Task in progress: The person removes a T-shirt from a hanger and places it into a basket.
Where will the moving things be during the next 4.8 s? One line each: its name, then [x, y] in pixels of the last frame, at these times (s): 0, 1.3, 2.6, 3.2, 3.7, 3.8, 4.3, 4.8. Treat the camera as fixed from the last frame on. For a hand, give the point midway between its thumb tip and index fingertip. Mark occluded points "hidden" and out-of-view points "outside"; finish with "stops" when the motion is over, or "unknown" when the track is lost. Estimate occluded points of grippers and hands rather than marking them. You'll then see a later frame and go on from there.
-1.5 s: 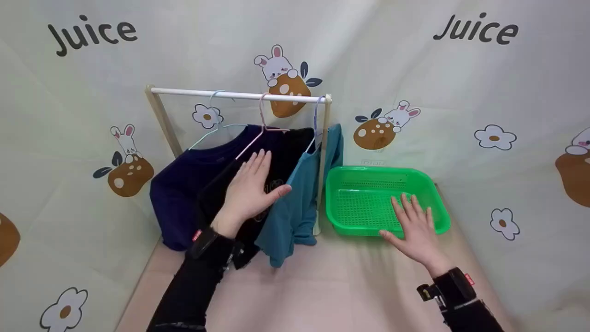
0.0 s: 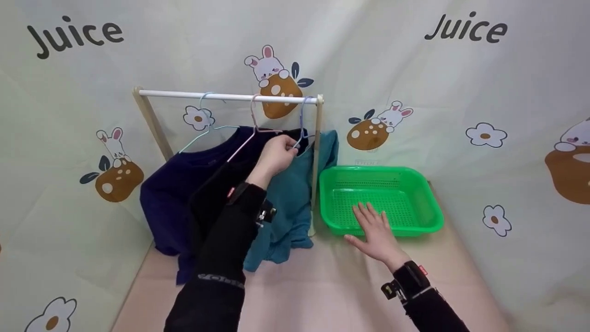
teal T-shirt: [290, 203] [272, 207] [272, 214] [279, 222] [282, 222] [284, 222] [290, 214] [298, 226]
blue wire hanger: [301, 144] [261, 172] [259, 183] [272, 187] [273, 191] [272, 190] [260, 179] [281, 185]
left hand: [293, 151] [253, 178] [251, 188] [268, 175] [270, 180] [268, 180] [255, 173] [272, 177]
right hand: [346, 224] [333, 197] [328, 179] [338, 191] [347, 192] [353, 191] [376, 194] [358, 207]

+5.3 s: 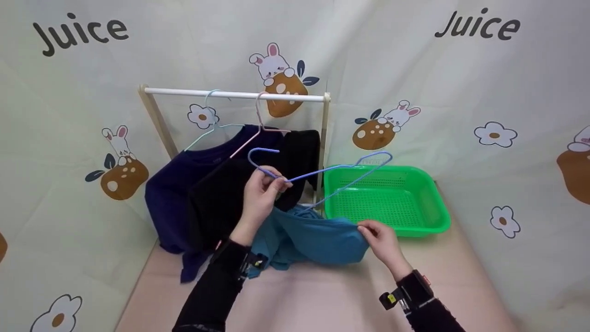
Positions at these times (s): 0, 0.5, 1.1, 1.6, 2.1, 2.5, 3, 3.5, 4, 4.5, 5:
teal T-shirt: [309, 240] [309, 248] [307, 249] [324, 251] [325, 262] stops
blue wire hanger: [293, 187] [294, 180] [279, 187] [267, 188] [257, 189] [251, 187] [263, 165] [279, 141] [282, 141] [292, 142] [291, 142]
left hand: [278, 180] [274, 173] [262, 178] [250, 181] [241, 182] [235, 180] [253, 152] [269, 134] [277, 134] [285, 142] [291, 152]
right hand: [354, 229] [344, 247] [358, 239] [403, 210] [381, 220] [357, 263] [359, 266] [361, 266] [361, 267] [340, 265] [321, 272]

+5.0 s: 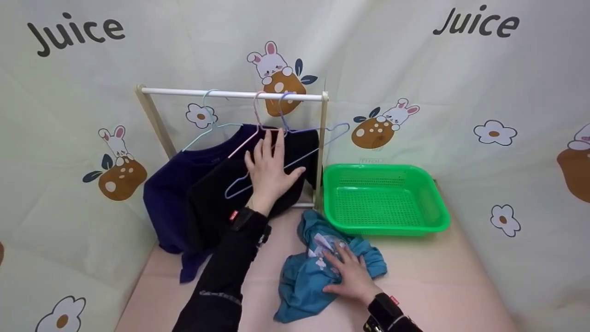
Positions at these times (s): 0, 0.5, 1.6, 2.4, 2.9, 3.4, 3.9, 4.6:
teal T-shirt: [320, 263] [320, 263] [326, 243] [384, 183] [386, 204] stops
left hand: [289, 152] [293, 173] [286, 211] [263, 227] [251, 230] [227, 217] [208, 198] [230, 160]
right hand: [320, 272] [318, 274] [337, 228] [405, 172] [424, 177] [421, 191] [411, 200] [391, 211]

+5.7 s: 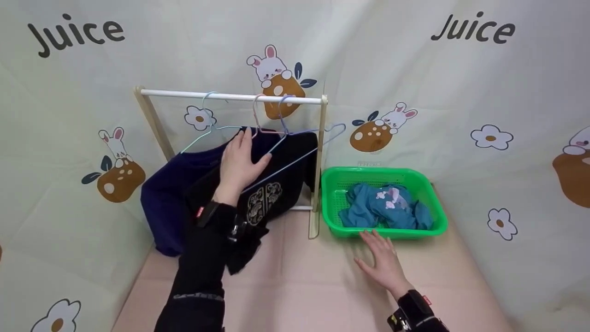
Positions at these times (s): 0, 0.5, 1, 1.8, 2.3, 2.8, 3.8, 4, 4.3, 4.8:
black T-shirt: [249, 196] [249, 196] [243, 186] [242, 216] [243, 227] [248, 233] [249, 245] [248, 245] [250, 246] [282, 242]
pink wire hanger: [259, 137] [257, 139] [235, 134] [226, 181] [226, 201] [232, 221] [278, 236] [283, 236] [288, 234] [280, 228]
left hand: [255, 144] [254, 139] [230, 132] [223, 175] [220, 199] [229, 219] [278, 232] [283, 231] [287, 230] [278, 227]
right hand: [355, 248] [351, 252] [351, 251] [351, 248] [346, 242] [337, 241] [322, 238] [329, 241] [331, 241] [354, 229]

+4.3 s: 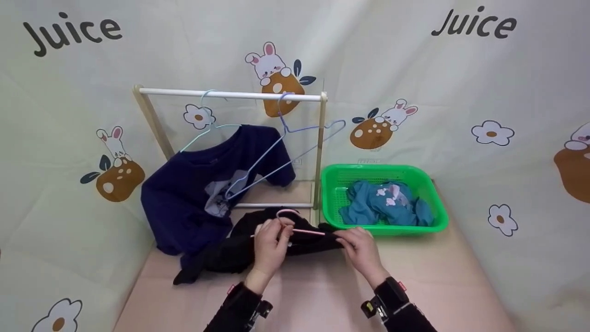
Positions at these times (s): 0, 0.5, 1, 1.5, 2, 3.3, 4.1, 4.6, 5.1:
black T-shirt: [251, 244] [283, 240] [286, 239] [299, 243] [302, 247] [289, 242] stops
pink wire hanger: [289, 232] [281, 226] [275, 220] [294, 225] [303, 232] [375, 212] [355, 219] [339, 221] [297, 194]
left hand: [288, 228] [278, 225] [270, 219] [292, 224] [303, 226] [273, 214] [281, 215] [276, 228] [240, 217]
right hand: [332, 239] [355, 226] [368, 226] [361, 223] [350, 227] [412, 233] [397, 235] [386, 230] [393, 221]

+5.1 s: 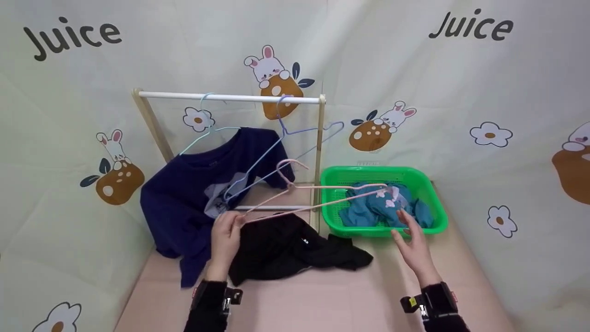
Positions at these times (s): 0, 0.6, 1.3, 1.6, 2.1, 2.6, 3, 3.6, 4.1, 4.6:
black T-shirt: [289, 248] [289, 248] [289, 248] [289, 248] [289, 248] [289, 248] [289, 248] [285, 247] [281, 245] [306, 221]
pink wire hanger: [296, 196] [235, 179] [203, 174] [231, 158] [247, 137] [265, 142] stops
left hand: [239, 220] [199, 220] [177, 227] [186, 209] [199, 181] [206, 179] [206, 191] [217, 221] [213, 224] [210, 225]
right hand: [392, 222] [386, 231] [380, 233] [367, 240] [354, 246] [341, 252] [333, 261] [335, 268] [326, 239] [337, 202]

